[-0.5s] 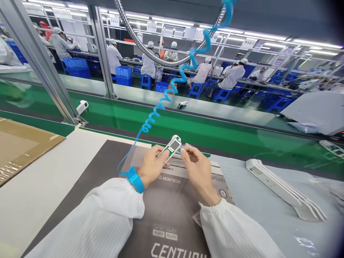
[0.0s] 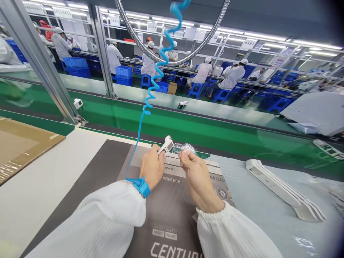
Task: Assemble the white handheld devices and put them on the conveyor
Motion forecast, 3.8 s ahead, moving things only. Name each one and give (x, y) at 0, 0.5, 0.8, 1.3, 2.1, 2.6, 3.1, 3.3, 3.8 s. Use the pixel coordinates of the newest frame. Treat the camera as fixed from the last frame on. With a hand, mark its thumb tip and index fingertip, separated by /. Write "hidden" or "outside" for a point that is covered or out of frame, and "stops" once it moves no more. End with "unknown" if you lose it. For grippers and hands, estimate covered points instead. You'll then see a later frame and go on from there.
white handheld device body with circuit board: (166, 146) (175, 150) (166, 145) (156, 141) (157, 141) (168, 146) (178, 155) (184, 155) (181, 159)
white plastic front cover: hidden hidden hidden hidden (265, 178) (223, 170) (182, 166) hidden hidden
left hand: (164, 152)/(165, 155) (171, 156)/(172, 160) (163, 152)/(163, 155) (158, 147)/(155, 148) (159, 146)/(156, 148) (167, 145)/(165, 151) (179, 160)/(176, 155) (182, 164)/(183, 160) (184, 166)/(180, 153)
right hand: (181, 147)/(181, 158) (180, 146)/(176, 154) (182, 147)/(182, 159) (234, 158)/(233, 159) (263, 181)/(261, 186) (217, 161)/(214, 160) (185, 157)/(180, 153) (202, 149)/(185, 150) (198, 151)/(185, 152)

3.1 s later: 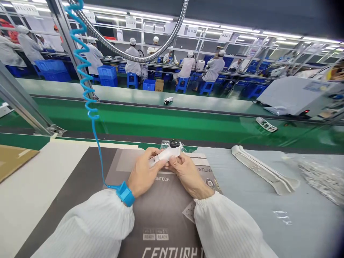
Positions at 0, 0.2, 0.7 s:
left hand: (164, 159)/(162, 154) (168, 162)/(169, 158) (171, 164)/(166, 151)
right hand: (170, 155)/(166, 151) (186, 144)/(171, 148) (181, 147)/(170, 150)

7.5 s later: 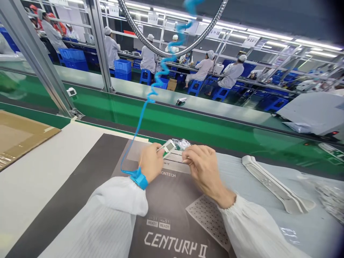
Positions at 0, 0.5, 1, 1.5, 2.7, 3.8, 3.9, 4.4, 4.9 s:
white handheld device body with circuit board: (167, 148) (160, 143) (164, 145) (185, 145) (222, 160) (160, 109) stops
white plastic front cover: hidden hidden (264, 174) (181, 167) (172, 161) hidden hidden hidden hidden
left hand: (164, 149)/(165, 150) (156, 139)/(154, 140) (164, 139)/(160, 139) (171, 149)/(172, 141) (191, 165)/(188, 151) (158, 139)/(157, 131) (165, 148)/(166, 141) (170, 152)/(168, 148) (170, 151)/(168, 148)
right hand: (189, 152)/(186, 158) (235, 159)/(235, 158) (264, 178)/(259, 176) (189, 173)/(187, 155) (202, 151)/(187, 151) (193, 152)/(188, 150) (192, 154)/(188, 151) (195, 156)/(191, 152) (270, 184)/(268, 185)

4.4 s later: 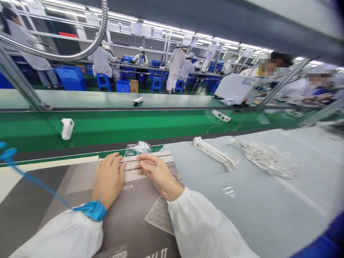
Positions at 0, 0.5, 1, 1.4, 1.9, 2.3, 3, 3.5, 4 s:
white plastic front cover: hidden (207, 150) (194, 161) stops
white plastic front cover: hidden hidden hidden (201, 165) (188, 179) (191, 176) (206, 175) (206, 175) (199, 165)
white plastic front cover: hidden hidden hidden hidden (211, 152) (211, 152) (226, 150) (235, 193) (217, 215)
right hand: (143, 160)/(142, 156) (212, 157)/(211, 158) (216, 153)/(216, 153) (203, 164)/(200, 164) (208, 154)/(210, 157) (192, 165)/(193, 156) (237, 154)/(237, 157) (231, 172)/(231, 172) (195, 167)/(196, 169)

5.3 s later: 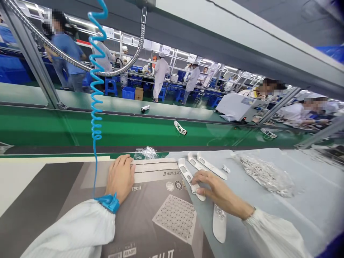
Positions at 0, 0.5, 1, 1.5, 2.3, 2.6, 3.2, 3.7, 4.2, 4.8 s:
small white button piece: (195, 188) (202, 180) (190, 178) (194, 178) (193, 179) (192, 180) (192, 180) (193, 180) (192, 180) hidden
right hand: (197, 187)/(194, 186) (203, 180)/(205, 179) (190, 177)/(189, 176) (195, 176)/(192, 173) (194, 179)/(189, 177) (195, 179)/(191, 177) (195, 178)/(191, 177) (195, 178)/(191, 176) (193, 178)/(189, 179) (168, 173)/(165, 174)

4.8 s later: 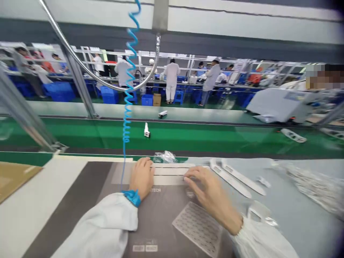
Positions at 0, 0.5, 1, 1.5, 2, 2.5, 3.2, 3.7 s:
white handheld device body with circuit board: (147, 130) (147, 130) (152, 148) (161, 181) (155, 174) (131, 159) (129, 158) (134, 160)
white plastic front cover: (231, 179) (231, 179) (231, 179) (231, 179) (231, 179) (231, 179) (224, 177) (156, 166)
left hand: (152, 167)/(153, 164) (142, 135)/(139, 133) unknown
right hand: (187, 177)/(184, 179) (159, 179)/(156, 183) (168, 166)/(161, 170) (164, 170)/(166, 163) (169, 170)/(166, 172) (170, 161)/(169, 167) (215, 162)/(212, 161) (175, 158)/(173, 154)

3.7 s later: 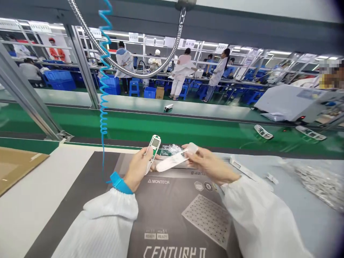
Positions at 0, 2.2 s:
white handheld device body with circuit board: (152, 152) (143, 126)
left hand: (156, 147)/(157, 153) (135, 134)/(129, 131)
right hand: (190, 151)/(185, 147) (173, 160)/(173, 159)

